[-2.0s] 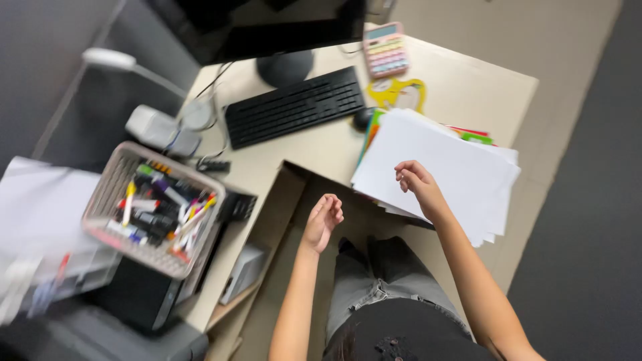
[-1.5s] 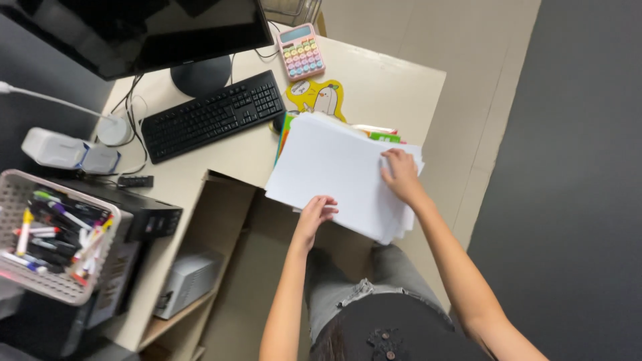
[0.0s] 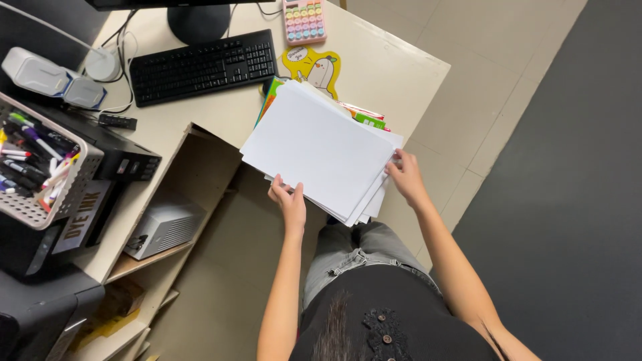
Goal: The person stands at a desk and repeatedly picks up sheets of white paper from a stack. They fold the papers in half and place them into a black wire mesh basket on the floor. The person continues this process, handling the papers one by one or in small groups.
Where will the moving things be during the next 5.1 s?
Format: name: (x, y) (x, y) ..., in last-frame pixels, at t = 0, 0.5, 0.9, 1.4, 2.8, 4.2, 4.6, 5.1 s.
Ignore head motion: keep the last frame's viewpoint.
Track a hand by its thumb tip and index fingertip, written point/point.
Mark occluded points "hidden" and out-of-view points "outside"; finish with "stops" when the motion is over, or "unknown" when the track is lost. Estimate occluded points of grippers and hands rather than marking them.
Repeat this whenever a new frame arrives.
bunch of white paper sheets: (317, 150) (329, 141) (326, 131) (330, 136) (345, 161) (347, 123) (365, 147) (384, 183)
left hand: (301, 185)/(280, 175) (370, 173)/(351, 145) (383, 168)/(362, 136) (384, 169)/(366, 142) (361, 201)/(352, 178) (314, 161)/(298, 154) (318, 174)/(305, 164) (334, 180)/(337, 167)
right hand: (389, 164)/(395, 150) (401, 145)/(402, 140) (375, 157)/(377, 140) (395, 148)/(404, 127) (364, 148)/(352, 136) (382, 129)/(382, 117) (387, 143)/(389, 125) (399, 138)/(396, 128)

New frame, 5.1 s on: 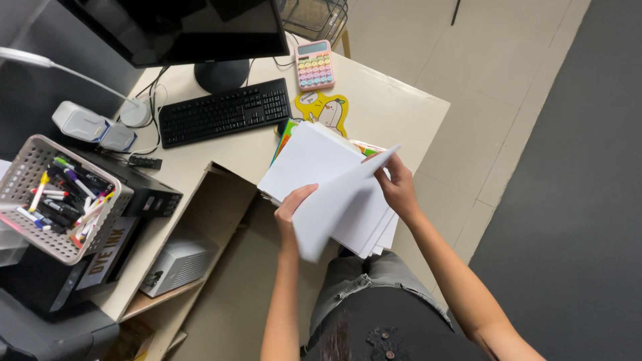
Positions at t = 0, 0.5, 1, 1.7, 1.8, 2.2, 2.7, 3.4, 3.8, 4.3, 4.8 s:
bunch of white paper sheets: (336, 201) (341, 170) (338, 175) (376, 142) (395, 144) (452, 117) (460, 76) (412, 66) (384, 77) (378, 85) (368, 88)
left hand: (310, 200)/(313, 188) (313, 190)/(308, 182) (309, 195)/(302, 186) (361, 184)/(356, 191) (379, 175)/(374, 174) (431, 151)/(428, 155) (438, 115)/(431, 120) (403, 105)/(400, 109) (386, 112)/(384, 118) (381, 116)/(377, 122) (372, 118)/(368, 124)
right hand: (373, 167)/(371, 159) (369, 172)/(377, 151) (374, 166)/(411, 134) (422, 169)/(421, 166) (439, 165)/(438, 162) (493, 124)/(489, 122) (493, 81)/(489, 85) (434, 64)/(431, 69) (403, 75)/(401, 80) (398, 85)/(395, 88) (401, 91)/(396, 94)

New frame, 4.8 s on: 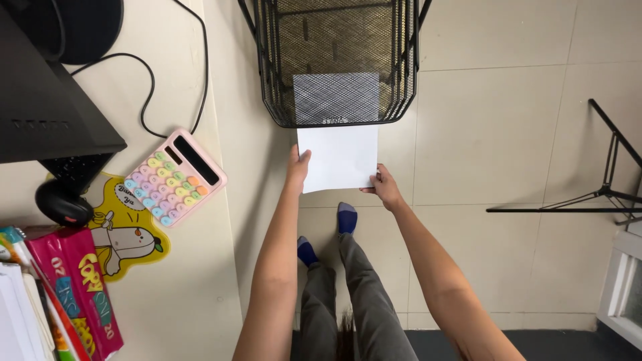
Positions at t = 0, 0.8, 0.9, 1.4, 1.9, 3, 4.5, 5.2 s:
bunch of white paper sheets: (337, 134) (335, 66) (335, 64) (339, 83) stops
bunch of white paper sheets: (10, 321) (10, 321) (10, 321) (10, 321) (10, 321) (10, 321) (102, 269) (100, 272)
left hand: (309, 152)/(303, 145) (303, 128)/(298, 125) (303, 128)/(298, 125) (313, 156)/(307, 146) (266, 340)/(266, 323) outside outside outside
right hand: (372, 175)/(369, 165) (371, 125)/(377, 121) (371, 125)/(381, 118) (358, 154)/(375, 142) (282, 337)/(274, 313) outside outside outside

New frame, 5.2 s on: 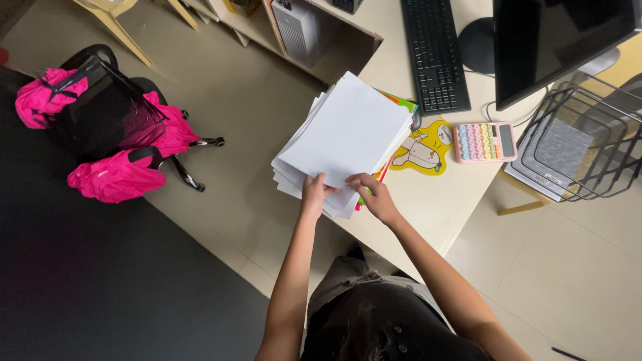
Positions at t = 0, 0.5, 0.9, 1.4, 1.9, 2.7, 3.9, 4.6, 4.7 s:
bunch of white paper sheets: (344, 133) (359, 142) (357, 157) (345, 122) (340, 136) (484, 232) (489, 224) (500, 193) (502, 191)
left hand: (324, 170)/(329, 169) (345, 199)/(348, 194) (329, 164)/(329, 151) (318, 137)/(307, 124) (319, 146)/(310, 136) (465, 219)/(460, 206) (472, 222)/(463, 214) (491, 185)/(485, 174) (491, 182)/(489, 175)
right hand: (359, 187)/(353, 189) (386, 171)/(389, 161) (394, 173)/(392, 157) (379, 142)/(373, 142) (377, 159)/(372, 157) (524, 265)/(519, 263) (529, 241)/(522, 239) (530, 218)/(528, 216) (534, 217)/(532, 214)

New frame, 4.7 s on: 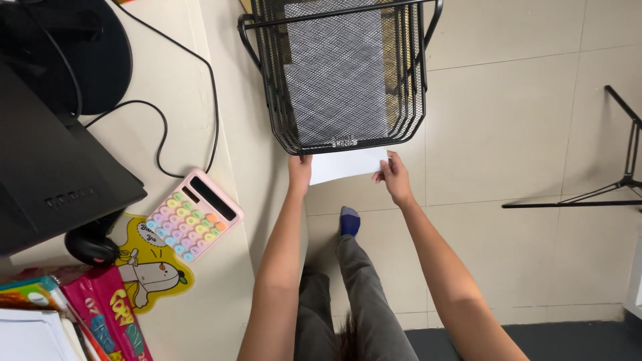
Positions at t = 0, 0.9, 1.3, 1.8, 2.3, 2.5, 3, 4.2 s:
bunch of white paper sheets: (336, 58) (336, 58) (336, 58) (337, 77) (340, 124) (337, 129) (348, 222) outside
bunch of white paper sheets: (339, 130) (344, 100) (345, 101) (342, 105) (343, 146) (341, 150) hidden hidden
left hand: (312, 150)/(305, 140) (313, 147)/(308, 139) (313, 150)/(309, 141) (311, 152)/(300, 146) (316, 192)/(312, 191) (318, 194)/(315, 194) (321, 228)/(303, 210) outside
right hand: (381, 160)/(378, 154) (387, 141)/(382, 142) (385, 141)/(385, 139) (384, 143)/(384, 142) (381, 168)/(381, 165) (372, 158)/(373, 150) (381, 228)/(376, 217) outside

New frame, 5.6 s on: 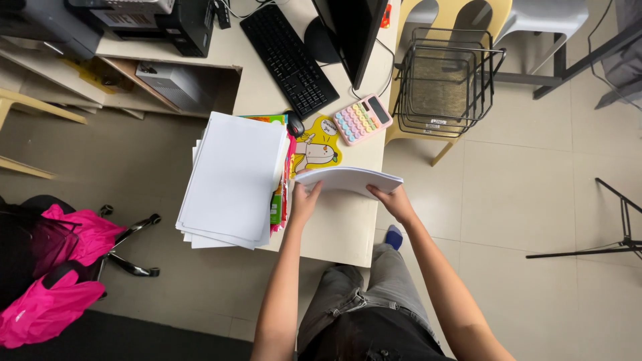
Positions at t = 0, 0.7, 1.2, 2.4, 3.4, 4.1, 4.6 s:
bunch of white paper sheets: (348, 180) (349, 192) (347, 195) (349, 209) (359, 189) stops
bunch of white paper sheets: (233, 178) (233, 178) (233, 178) (233, 178) (273, 179) (272, 184) (301, 182)
left hand: (322, 182)/(313, 170) (322, 191)/(316, 189) (319, 198)/(314, 194) (321, 215)/(312, 208) (271, 237)/(259, 195) (266, 241)/(261, 201) (279, 211)/(269, 190)
right hand: (367, 187)/(368, 182) (377, 192)/(395, 159) (381, 197)/(393, 164) (377, 209)/(386, 194) (290, 143)/(296, 126) (304, 150)/(318, 141) (323, 180)/(329, 174)

